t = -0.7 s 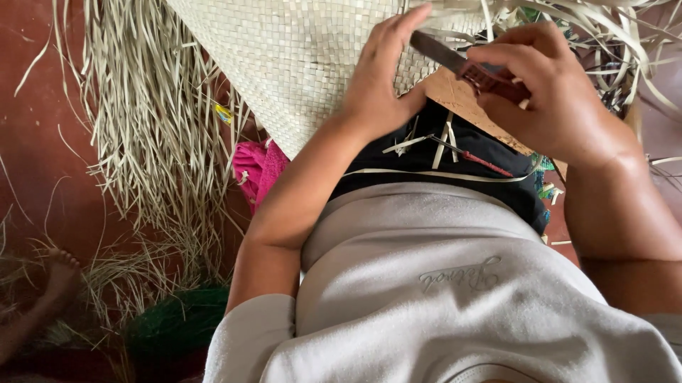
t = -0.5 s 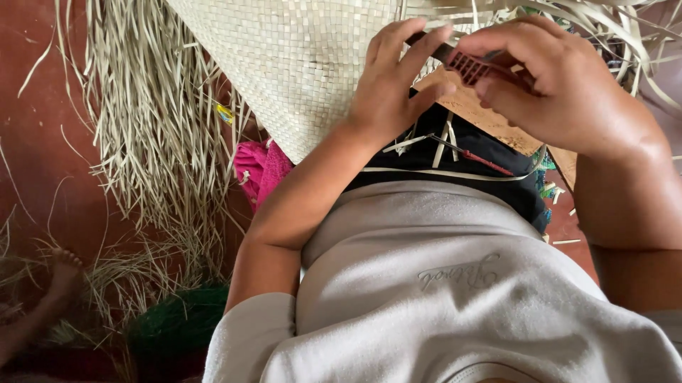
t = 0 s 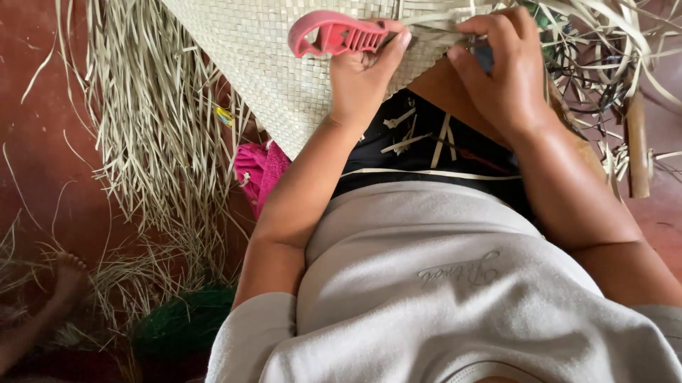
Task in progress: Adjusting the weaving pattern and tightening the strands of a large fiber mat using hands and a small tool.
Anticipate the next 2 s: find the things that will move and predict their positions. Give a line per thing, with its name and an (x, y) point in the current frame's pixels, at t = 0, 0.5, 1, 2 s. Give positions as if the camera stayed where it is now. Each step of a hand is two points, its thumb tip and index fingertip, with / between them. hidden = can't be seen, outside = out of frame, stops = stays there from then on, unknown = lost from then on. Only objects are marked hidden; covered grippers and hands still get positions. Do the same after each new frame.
small knife with pink handle: (360, 37) (345, 41) (341, 49) (363, 54)
left hand: (404, 42)/(403, 26) (393, 49)/(388, 41) (385, 63)/(383, 57) (407, 52)/(393, 48)
right hand: (458, 52)/(464, 27) (448, 53)/(452, 51) (446, 58)/(446, 45) (439, 74)/(450, 68)

